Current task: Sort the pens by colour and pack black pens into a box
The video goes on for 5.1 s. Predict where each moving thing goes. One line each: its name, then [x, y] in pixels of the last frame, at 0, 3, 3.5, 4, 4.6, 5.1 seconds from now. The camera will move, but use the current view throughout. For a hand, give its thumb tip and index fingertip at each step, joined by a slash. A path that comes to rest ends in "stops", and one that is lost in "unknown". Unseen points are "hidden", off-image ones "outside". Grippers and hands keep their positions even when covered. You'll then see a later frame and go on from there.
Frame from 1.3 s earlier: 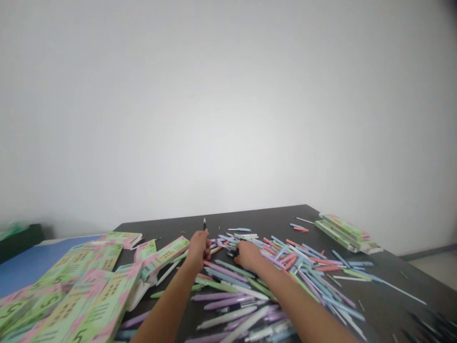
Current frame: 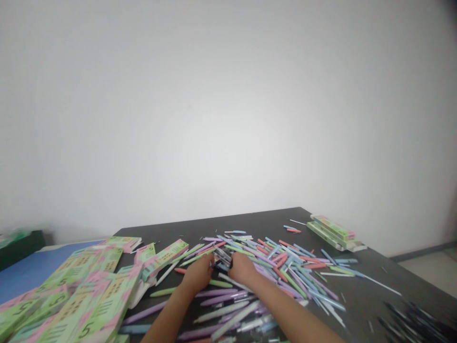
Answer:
pile of black pens: [420, 325] outside outside [424, 329] [424, 329] hidden
right hand: [232, 272]/[231, 265] outside outside outside/[448, 301] [237, 243]/[234, 245] [235, 238]/[230, 236]

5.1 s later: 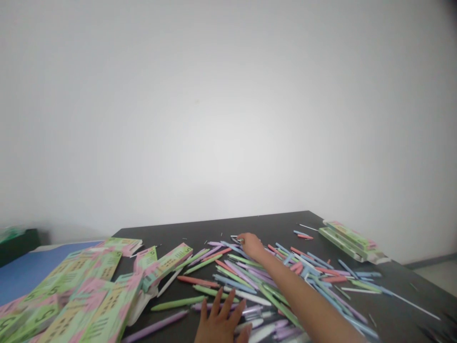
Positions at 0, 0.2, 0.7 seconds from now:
right hand: [243, 244]/[237, 242] [242, 249]/[235, 247] [249, 252]/[247, 251]

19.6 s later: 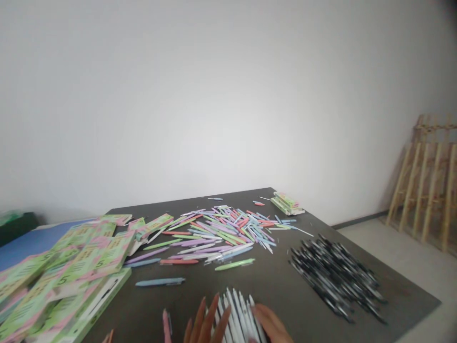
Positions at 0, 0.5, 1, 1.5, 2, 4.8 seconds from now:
bunch of white pens: [237, 318] [237, 307] [238, 296] stops
coral red pen: [179, 262] [179, 262] [179, 262] [166, 271] hidden [175, 265]

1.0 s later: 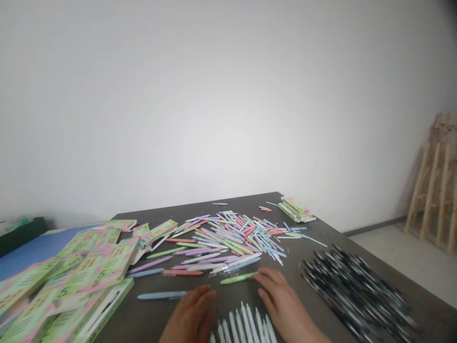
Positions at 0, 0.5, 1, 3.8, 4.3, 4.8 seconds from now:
light blue pen: [162, 295] [162, 295] [162, 295] [162, 295] [173, 289] [230, 282]
light blue pen: [243, 265] [243, 265] [243, 265] [243, 265] [236, 268] [225, 260]
coral red pen: [183, 272] [169, 284] hidden [179, 278] stops
left hand: [208, 310]/[216, 293] [195, 269]/[201, 265] [196, 261]/[198, 257] [181, 307]/[194, 287] [166, 293]/[195, 271] [218, 292]/[233, 277]
right hand: [263, 290]/[252, 276] [245, 256]/[239, 257] [235, 264]/[234, 263] [283, 291]/[276, 273] [249, 265]/[241, 266] [232, 263]/[226, 266]

